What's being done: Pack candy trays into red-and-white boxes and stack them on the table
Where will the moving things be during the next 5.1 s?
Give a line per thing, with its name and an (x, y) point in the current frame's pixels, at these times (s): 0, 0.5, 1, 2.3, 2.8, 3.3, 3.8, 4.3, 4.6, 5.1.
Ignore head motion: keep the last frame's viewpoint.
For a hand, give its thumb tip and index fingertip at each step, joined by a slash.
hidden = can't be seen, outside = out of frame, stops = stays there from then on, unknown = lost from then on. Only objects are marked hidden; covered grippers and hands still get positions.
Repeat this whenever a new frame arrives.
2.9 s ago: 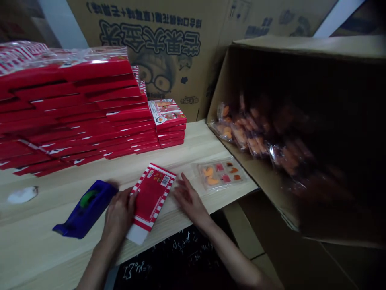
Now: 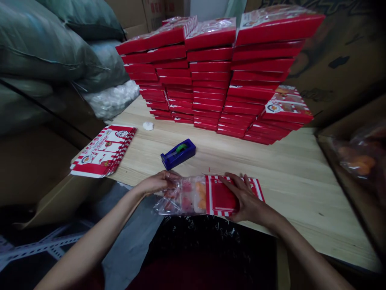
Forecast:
red-and-white candy box: (234, 196) (235, 194) (219, 200) (219, 236) (224, 246) (227, 262) (232, 260) (231, 254) stops
clear wrapped candy tray: (184, 196) (187, 188) (187, 193) (217, 200) hidden hidden hidden hidden hidden hidden
left hand: (179, 190)/(187, 185) (183, 180)/(181, 170) (200, 193)/(203, 184) (205, 210)/(203, 194) (208, 213)/(208, 212) (212, 215)/(209, 224) (216, 215)/(231, 217) (218, 213)/(224, 208) (214, 215)/(213, 213) (216, 206)/(208, 214)
right hand: (230, 214)/(220, 177) (228, 212)/(222, 176) (209, 218)/(213, 179) (243, 218)/(239, 205) (243, 218)/(238, 215) (248, 227)/(248, 238) (249, 229)/(237, 219) (249, 224)/(239, 228) (247, 224)/(241, 232) (254, 222)/(249, 219)

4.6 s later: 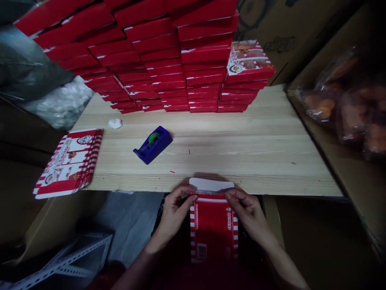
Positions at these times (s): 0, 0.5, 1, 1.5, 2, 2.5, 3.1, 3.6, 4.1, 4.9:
red-and-white candy box: (213, 226) (214, 226) (215, 227) (216, 229) (218, 225) (216, 228) (213, 233) (211, 226) (212, 232) (214, 220)
left hand: (195, 196)/(195, 193) (196, 186)/(190, 196) (201, 194)/(207, 185) (207, 194)/(212, 195) (211, 189)/(218, 183) (207, 197)/(221, 191) (198, 206)/(214, 191) (198, 194)/(212, 183) (196, 209)/(208, 194) (143, 151)/(142, 154)
right hand: (226, 194)/(222, 203) (232, 191)/(228, 189) (232, 191)/(226, 182) (225, 197)/(222, 195) (225, 189)/(215, 185) (230, 200)/(217, 188) (229, 206)/(215, 194) (224, 204)/(213, 189) (223, 209)/(213, 196) (228, 203)/(219, 193)

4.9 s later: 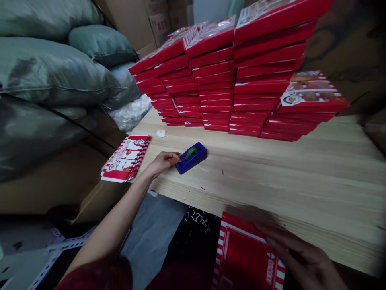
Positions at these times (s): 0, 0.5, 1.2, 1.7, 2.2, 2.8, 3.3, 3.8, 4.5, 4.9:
red-and-white candy box: (249, 258) (250, 239) (253, 200) (255, 192) outside (318, 79) (318, 82) stops
red-and-white candy box: (126, 157) (126, 157) (126, 157) (126, 157) (126, 157) (126, 157) (129, 154) (128, 156) (203, 197) (227, 226)
blue tape dispenser: (191, 157) (190, 158) (189, 158) (189, 158) (189, 158) (185, 154) (179, 151) stops
left hand: (183, 160)/(181, 163) (177, 165)/(175, 167) (260, 189)/(221, 154) (245, 184)/(238, 168) (172, 169)/(166, 151) (177, 163)/(175, 155) (134, 158)/(118, 149) (135, 160)/(126, 158) (181, 199)/(184, 186) (221, 207)/(219, 189)

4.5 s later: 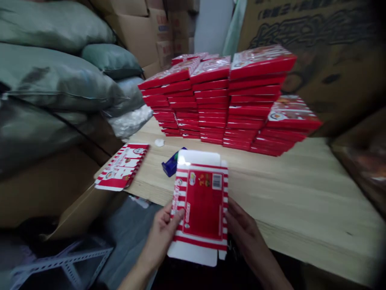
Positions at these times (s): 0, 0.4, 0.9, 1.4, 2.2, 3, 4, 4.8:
red-and-white candy box: (200, 206) (226, 236) (237, 241) (239, 234) (230, 241) (231, 243) (235, 259) (242, 265)
left hand: (182, 206)/(183, 195) (218, 215)/(217, 197) (209, 212)/(209, 197) (233, 235)/(233, 222) (215, 205)/(214, 194) (212, 200)/(214, 196) (220, 208)/(224, 211) (224, 212)/(229, 204)
right hand: (230, 212)/(223, 193) (239, 237)/(227, 218) (248, 227)/(242, 223) (238, 230)/(234, 223) (248, 239)/(238, 224) (257, 217)/(250, 204) (254, 217)/(253, 222) (263, 223)/(257, 219)

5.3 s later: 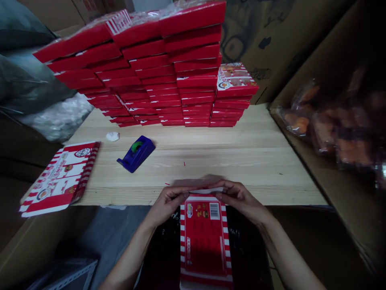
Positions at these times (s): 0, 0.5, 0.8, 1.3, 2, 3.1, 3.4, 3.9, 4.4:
red-and-white candy box: (205, 238) (204, 236) (207, 241) (207, 237) (207, 245) (208, 249) (208, 254) (206, 253) (207, 249)
right hand: (215, 196)/(209, 190) (214, 190)/(206, 185) (216, 198)/(209, 189) (215, 191)/(209, 183) (219, 200)/(208, 194) (223, 208)/(216, 206) (225, 211)/(214, 206) (224, 214)/(211, 204) (222, 212)/(211, 201)

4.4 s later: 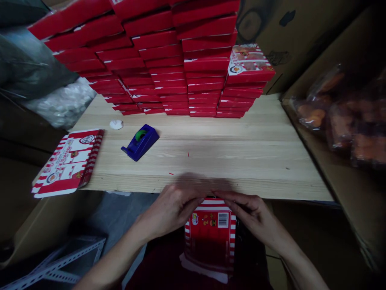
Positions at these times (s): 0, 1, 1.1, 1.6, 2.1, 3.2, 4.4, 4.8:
red-and-white candy box: (209, 235) (205, 238) (205, 238) (204, 242) (208, 239) (207, 234) (199, 223) (195, 216)
left hand: (203, 202)/(213, 199) (187, 208)/(191, 196) (187, 208)/(190, 198) (190, 199)/(191, 200) (190, 205)/(199, 204) (192, 209)/(196, 193) (182, 193)/(188, 187) (133, 148)/(127, 146)
right hand: (226, 202)/(214, 191) (222, 208)/(212, 195) (222, 209)/(212, 195) (219, 211)/(210, 205) (221, 210)/(211, 195) (216, 205)/(205, 194) (218, 203)/(209, 190) (208, 201)/(204, 196)

